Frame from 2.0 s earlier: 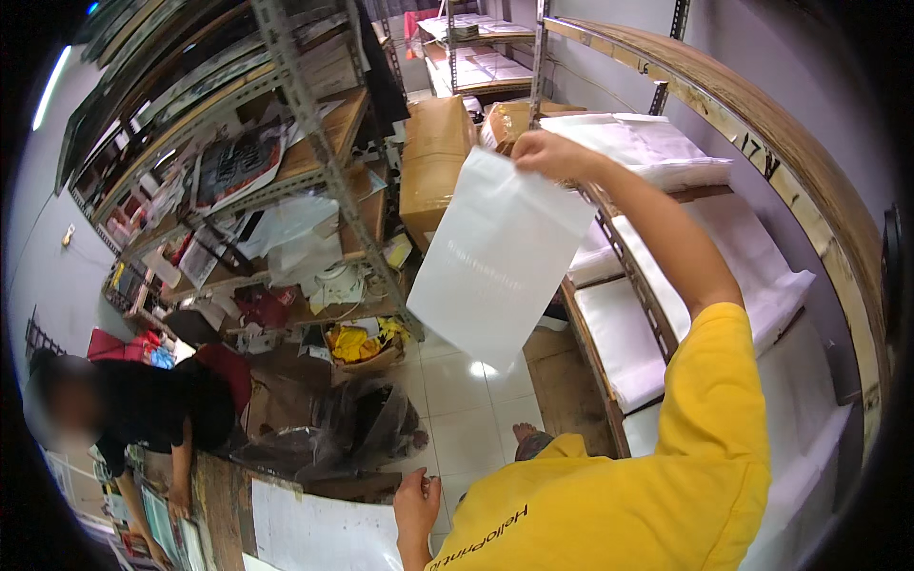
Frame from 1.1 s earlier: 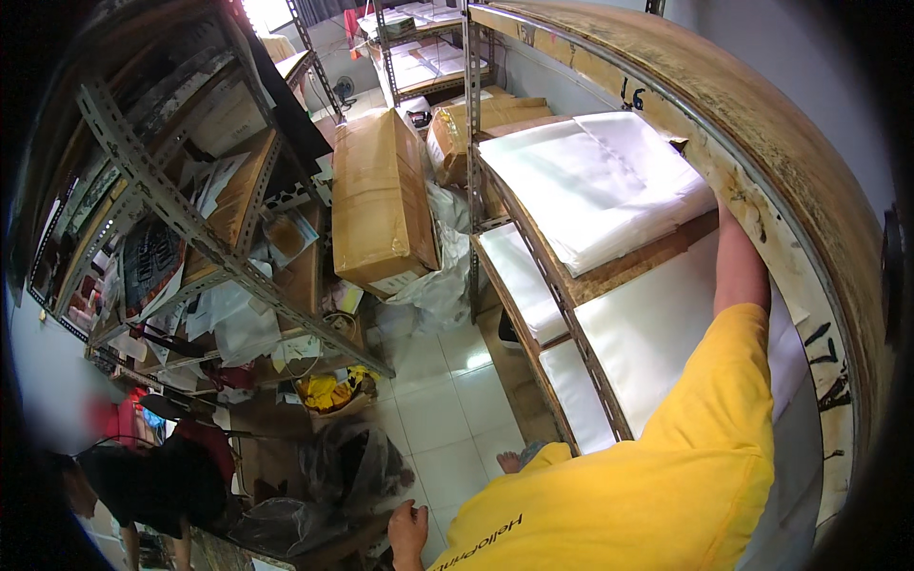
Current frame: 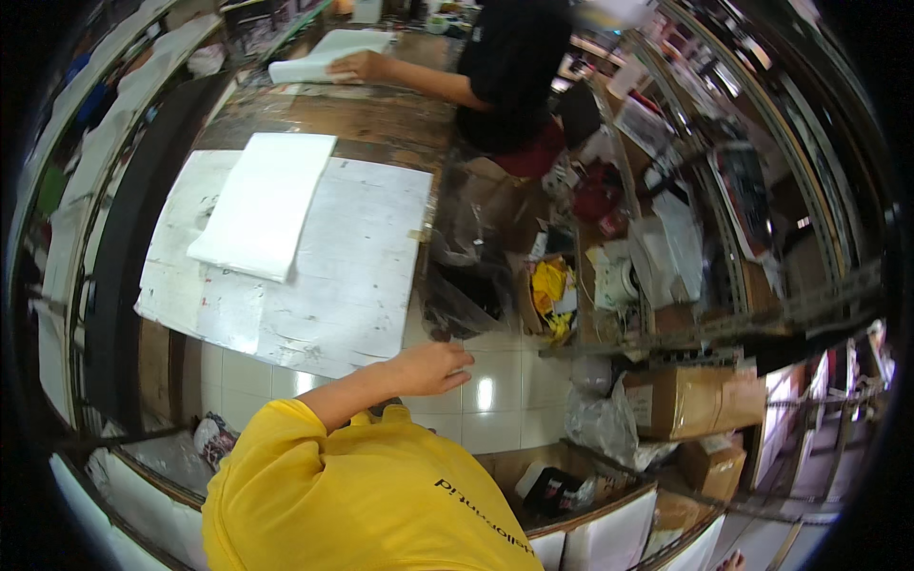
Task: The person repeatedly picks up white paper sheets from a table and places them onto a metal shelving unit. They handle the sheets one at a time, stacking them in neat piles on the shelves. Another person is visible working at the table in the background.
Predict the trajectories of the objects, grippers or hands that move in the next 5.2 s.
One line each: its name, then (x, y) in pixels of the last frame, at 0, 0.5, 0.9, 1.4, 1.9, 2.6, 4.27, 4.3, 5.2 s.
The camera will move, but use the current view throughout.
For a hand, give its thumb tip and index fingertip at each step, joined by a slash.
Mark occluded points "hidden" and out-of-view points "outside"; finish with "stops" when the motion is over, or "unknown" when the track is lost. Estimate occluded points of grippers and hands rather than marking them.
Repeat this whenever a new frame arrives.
white printed translucent sheet: hidden (297, 112) (303, 119) (408, 208) (569, 417) outside hidden hidden hidden
left hand: (465, 377)/(467, 363) (283, 173)/(289, 164) (296, 164)/(298, 164) (487, 243)/(481, 242) (544, 348)/(539, 350) (502, 385)/(499, 382) (326, 211)/(325, 203) (309, 198)/(308, 190) (286, 157)/(288, 150)
right hand: (744, 532)/(745, 533) (625, 379)/(626, 371) (604, 407)/(603, 406) (478, 329)/(484, 317) (600, 409)/(609, 408) outside (508, 399)/(507, 401) (497, 396)/(496, 398) (517, 425)/(517, 427)

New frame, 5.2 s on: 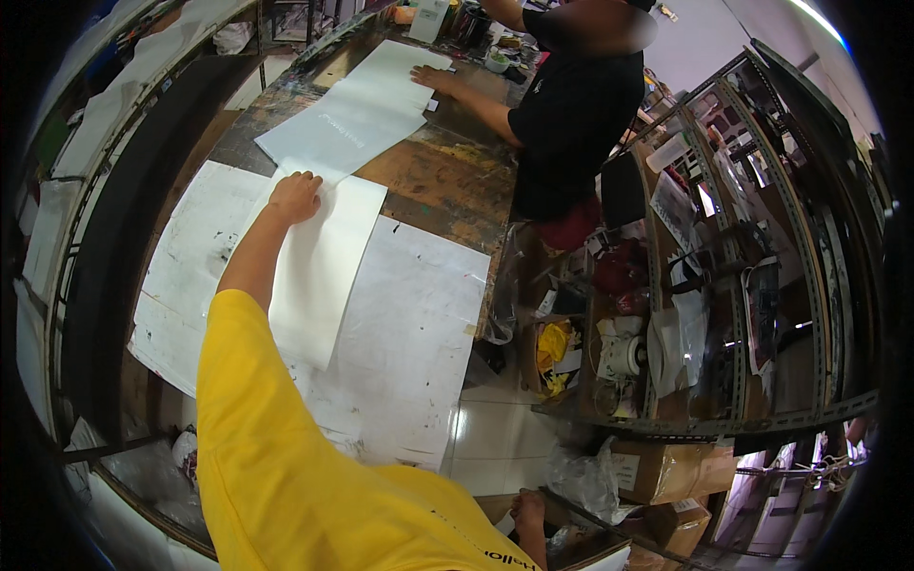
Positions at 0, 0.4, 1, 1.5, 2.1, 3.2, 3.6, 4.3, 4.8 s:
white printed translucent sheet: (340, 134) (341, 134) (424, 358) (517, 455) (612, 550) outside outside stops
left hand: (312, 196)/(314, 187) (328, 188)/(330, 184) (525, 376)/(514, 375) (520, 455)/(519, 452) (427, 407)/(423, 393) (430, 398)/(428, 378) (408, 401)/(408, 387) (369, 314)/(371, 296) (300, 243)/(302, 243)
right hand: (522, 492)/(521, 493) (524, 498)/(523, 500) (478, 446)/(481, 427) (537, 495)/(542, 492) outside outside outside (562, 473)/(566, 469) (540, 475)/(540, 473)

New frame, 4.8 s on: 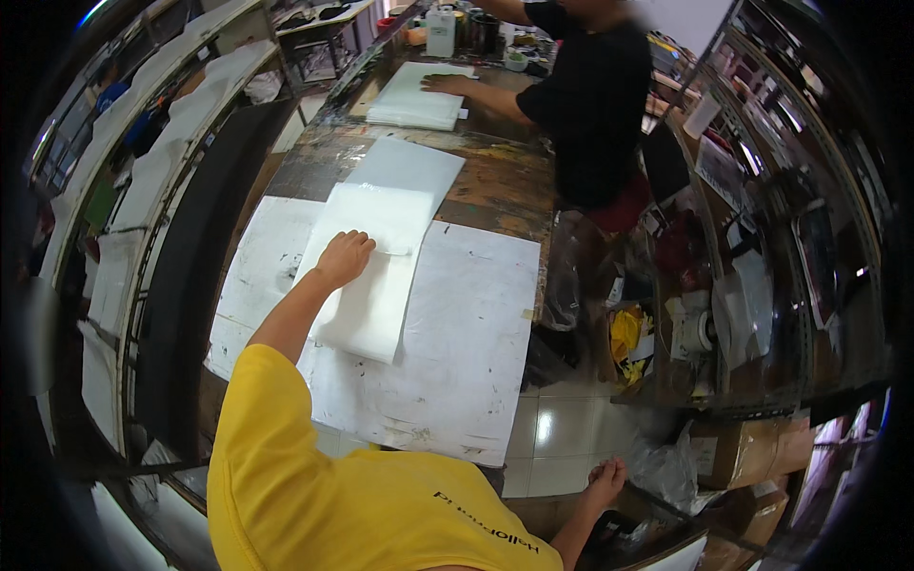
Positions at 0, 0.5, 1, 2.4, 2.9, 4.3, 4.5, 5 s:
white printed translucent sheet: (396, 193) (588, 357) (622, 511) outside outside stops
white printed translucent sheet: hidden hidden hidden hidden hidden hidden (396, 100) (383, 180)
left hand: (365, 252)/(366, 252) (593, 373)/(592, 371) (609, 465)/(614, 454) (540, 460)/(543, 450) (546, 460)/(550, 448) (371, 286)/(368, 272) (365, 262)/(362, 244) (338, 224)/(340, 223)
right hand: (613, 460)/(613, 458) (557, 432)/(570, 429) (617, 505)/(617, 505) outside outside (504, 486)/(504, 485) (505, 488)/(505, 488) (509, 494)/(505, 494)

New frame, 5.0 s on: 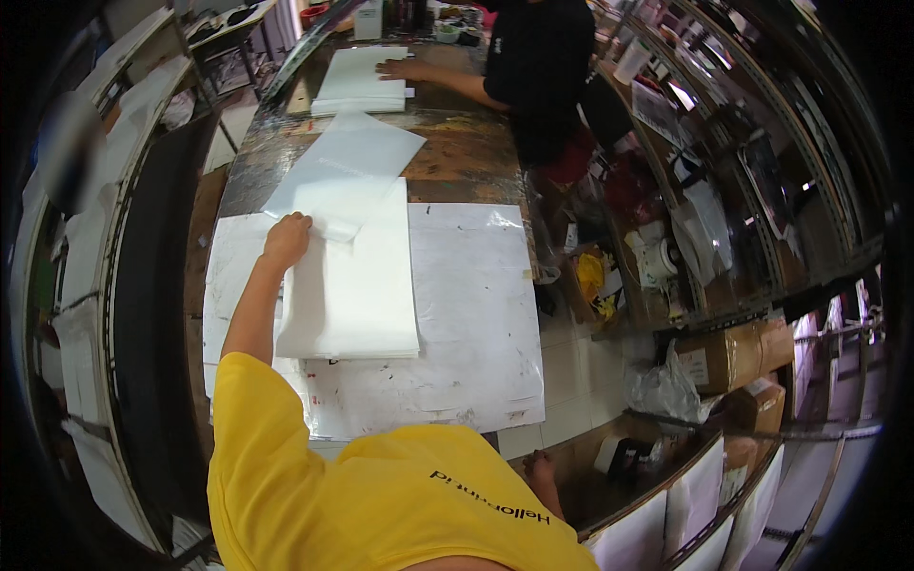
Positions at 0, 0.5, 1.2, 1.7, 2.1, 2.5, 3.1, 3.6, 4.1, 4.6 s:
white printed translucent sheet: (343, 174) (347, 172) (533, 332) (617, 471) (659, 511) (619, 551) (625, 546) stops
white printed translucent sheet: hidden hidden hidden hidden hidden hidden hidden (382, 155) (334, 173) (374, 195)
left hand: (303, 231)/(304, 229) (299, 217)/(298, 214) (591, 374)/(592, 362) (518, 389)/(527, 381) (484, 367)/(484, 359) (498, 370)/(485, 357) (479, 360)/(475, 352) (515, 399)/(521, 390) (307, 230)/(314, 216) (404, 243)/(406, 238)
right hand: (536, 449)/(532, 451) (537, 439)/(533, 441) (555, 404)/(566, 404) (628, 490)/(630, 491) (641, 570)/outside outside outside (624, 520)/(621, 517) (574, 467)/(574, 467) (533, 453)/(538, 448)

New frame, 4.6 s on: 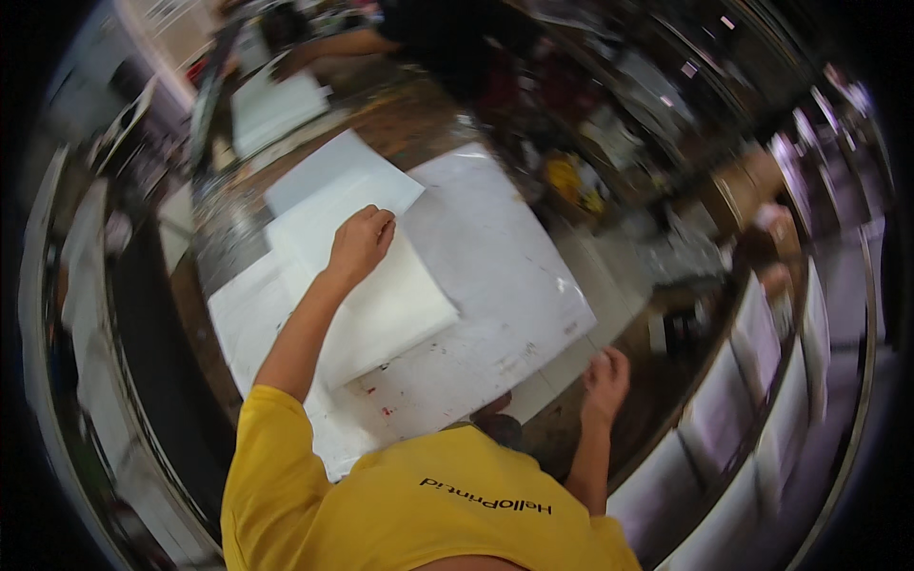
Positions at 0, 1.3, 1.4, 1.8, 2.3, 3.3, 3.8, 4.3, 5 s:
white printed translucent sheet: (340, 197) (716, 371) (715, 379) (713, 395) (713, 391) (718, 410) stops
white printed translucent sheet: hidden hidden hidden hidden hidden hidden hidden (285, 160) (401, 268)
left hand: (388, 227)/(388, 221) (518, 351)/(521, 341) (518, 348)/(521, 340) (517, 342)/(517, 339) (515, 343)/(514, 340) (531, 354)/(529, 346) (388, 306)/(384, 295) (290, 260)/(279, 241) (424, 310)/(424, 312)
right hand: (600, 356)/(602, 349) (718, 406)/(722, 410) (711, 420)/(710, 424) (688, 449)/(684, 451) (698, 436)/(695, 435) (687, 434)/(686, 433) (626, 383)/(626, 383) (586, 399)/(587, 399) (542, 392)/(543, 389)

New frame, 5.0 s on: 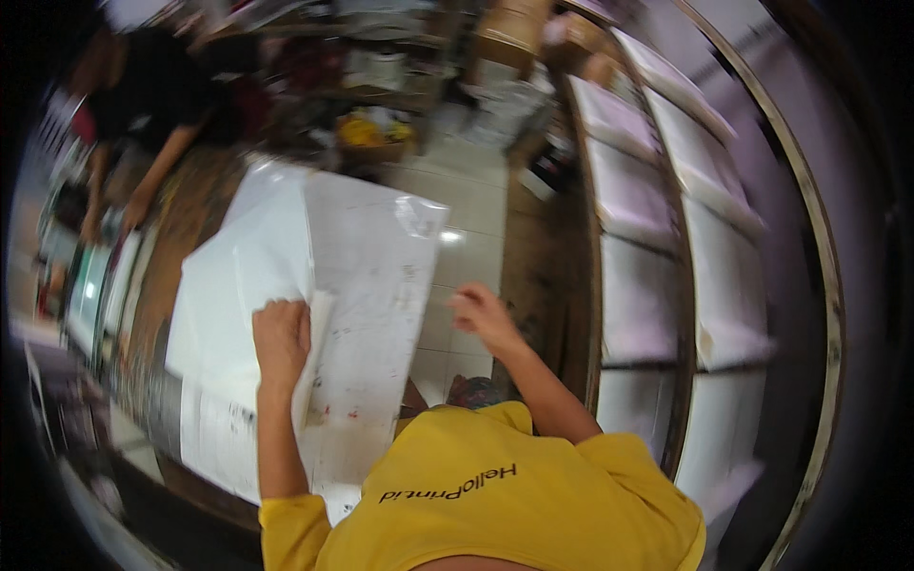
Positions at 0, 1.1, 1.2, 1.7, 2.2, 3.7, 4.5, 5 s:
white printed translucent sheet: (250, 293) (566, 271) (585, 269) (639, 322) (635, 329) (646, 315) (646, 315) hidden
white printed translucent sheet: hidden hidden hidden hidden hidden (176, 286) (490, 320) (578, 279)
left hand: (303, 313)/(304, 314) (388, 354)/(386, 348) (364, 350)/(360, 349) (376, 344)/(359, 351) (373, 346)/(354, 353) (214, 322)/(213, 320) (544, 396)/(559, 404) (725, 536)/(736, 556)
right hand: (455, 297)/(455, 294) (613, 267)/(610, 262) (638, 254)/(635, 251) (703, 340)/(699, 344) (699, 361)/(697, 367) (495, 305)/(492, 302) (554, 353)/(563, 340) (631, 283)/(633, 278)

